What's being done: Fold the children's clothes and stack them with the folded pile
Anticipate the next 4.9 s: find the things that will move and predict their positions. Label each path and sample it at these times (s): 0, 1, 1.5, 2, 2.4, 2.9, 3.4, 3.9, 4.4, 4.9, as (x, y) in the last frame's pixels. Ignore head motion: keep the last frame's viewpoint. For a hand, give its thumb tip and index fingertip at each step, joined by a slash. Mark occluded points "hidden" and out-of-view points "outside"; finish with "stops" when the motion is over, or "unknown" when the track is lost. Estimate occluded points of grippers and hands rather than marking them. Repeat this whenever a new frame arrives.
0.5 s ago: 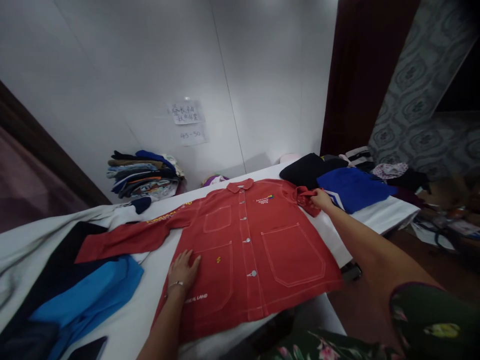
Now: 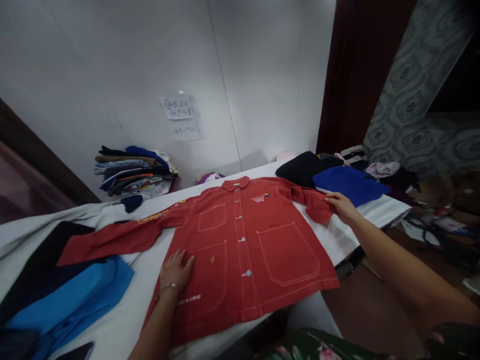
red button-up children's shirt: (241, 234) (243, 235) (244, 233) (244, 234) (251, 241) (246, 235) (237, 237) (230, 240) stops
left hand: (191, 258)/(184, 252) (190, 258)/(184, 253) (197, 246)/(194, 242) (292, 208)/(290, 205) (269, 200)/(266, 199) (238, 147)/(238, 149) (216, 143)/(218, 142) (211, 153)/(212, 151) (209, 166)/(213, 163) (268, 253)/(269, 250)
right hand: (325, 199)/(325, 198) (332, 184)/(328, 174) (327, 194)/(322, 182) (290, 199)/(281, 195) (311, 233)/(308, 226) (309, 246)/(301, 227) (261, 264)/(249, 247) (248, 269)/(239, 254) (244, 256)/(241, 253) (260, 218)/(254, 222)

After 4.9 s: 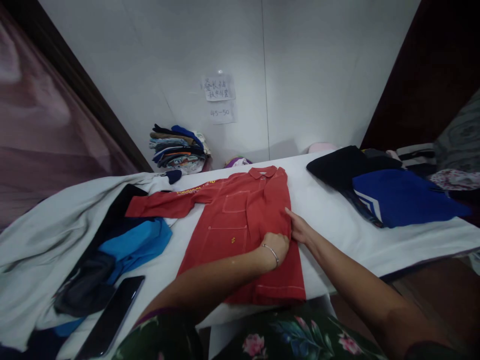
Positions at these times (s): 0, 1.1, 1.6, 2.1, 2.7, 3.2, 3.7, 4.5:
left hand: (285, 246)/(286, 244) (256, 192)/(253, 191) unknown
right hand: (283, 210)/(276, 214) (284, 222)/(281, 216) (284, 222)/(281, 214) (283, 221)/(280, 212) (284, 245)/(284, 224) (291, 246)/(283, 237) (267, 196)/(270, 185) (281, 175)/(280, 175)

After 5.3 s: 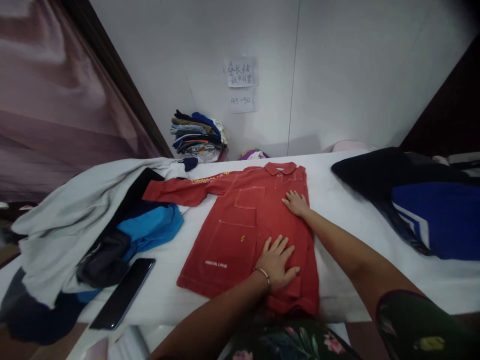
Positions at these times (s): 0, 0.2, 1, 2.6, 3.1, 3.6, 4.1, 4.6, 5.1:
red button-up children's shirt: (263, 222) (263, 222) (263, 222) (263, 222) (265, 226) (268, 231) (270, 235) (269, 229) (281, 226)
left hand: (300, 270)/(295, 248) (300, 269)/(296, 247) (269, 285)/(275, 279) (202, 216)/(204, 216) unknown
right hand: (283, 199)/(286, 193) (284, 220)/(285, 209) (281, 270)/(275, 248) (264, 249)/(264, 248) (264, 251)/(269, 255) (261, 248)/(263, 250) (269, 187)/(267, 188) (286, 146)/(278, 151) (330, 110)/(329, 111)

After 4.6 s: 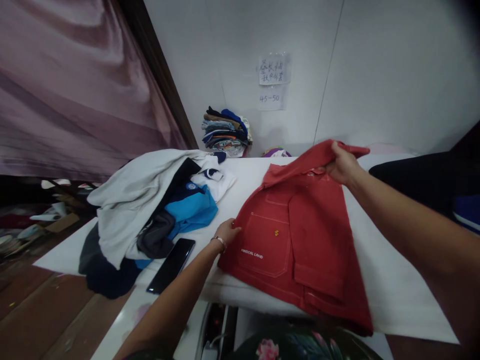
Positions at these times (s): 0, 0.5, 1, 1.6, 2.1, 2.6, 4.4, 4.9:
red button-up children's shirt: (304, 225) (313, 225) (316, 225) (312, 225) (313, 225) (313, 226) (310, 221) (308, 217)
left hand: (240, 227)/(239, 222) (306, 245)/(306, 234) (318, 249)/(319, 238) (281, 221)/(294, 228) (292, 242)/(294, 236) (295, 243)/(293, 236) (282, 239)/(275, 222) (283, 246)/(283, 233)
right hand: (334, 141)/(323, 146) (391, 103)/(389, 105) (384, 114)/(385, 115) (319, 252)/(295, 243) (324, 259)/(298, 248) (330, 261)/(302, 250) (289, 164)/(291, 166) (285, 169)/(288, 170)

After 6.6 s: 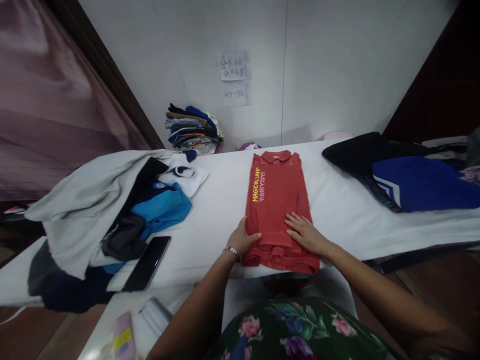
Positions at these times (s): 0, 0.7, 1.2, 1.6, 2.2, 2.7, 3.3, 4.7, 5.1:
left hand: (259, 234)/(246, 217) (240, 239)/(245, 221) (255, 239)/(262, 228) (258, 249)/(266, 236) (243, 238)/(254, 230) (280, 240)/(279, 224) (279, 241)/(279, 224) (260, 226)/(266, 223) (243, 231)/(253, 221)
right hand: (287, 231)/(282, 221) (319, 252)/(304, 234) (309, 267)/(296, 239) (313, 262)/(301, 252) (320, 261)/(305, 242) (292, 229)/(288, 217) (272, 173)/(271, 170) (382, 225)/(386, 215) (324, 241)/(313, 226)

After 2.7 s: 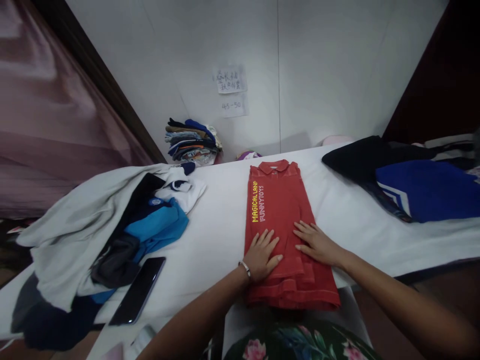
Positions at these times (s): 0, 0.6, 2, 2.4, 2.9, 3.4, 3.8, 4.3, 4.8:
red button-up children's shirt: (282, 222) (282, 222) (282, 222) (282, 222) (281, 221) (283, 225) (281, 192) (279, 196) (280, 201)
left hand: (282, 257)/(280, 238) (280, 258)/(280, 238) (260, 242)/(267, 237) (242, 248)/(252, 236) (257, 259)/(266, 244) (256, 263)/(265, 256) (260, 189)/(262, 194) (259, 197)/(260, 200) (252, 213)/(251, 208)
right hand: (294, 244)/(290, 230) (271, 183)/(270, 179) (393, 237)/(396, 225) (330, 256)/(317, 240) (315, 257)/(301, 246) (325, 269)/(310, 256) (303, 186)/(300, 189) (307, 201)/(305, 192) (312, 212)/(315, 201)

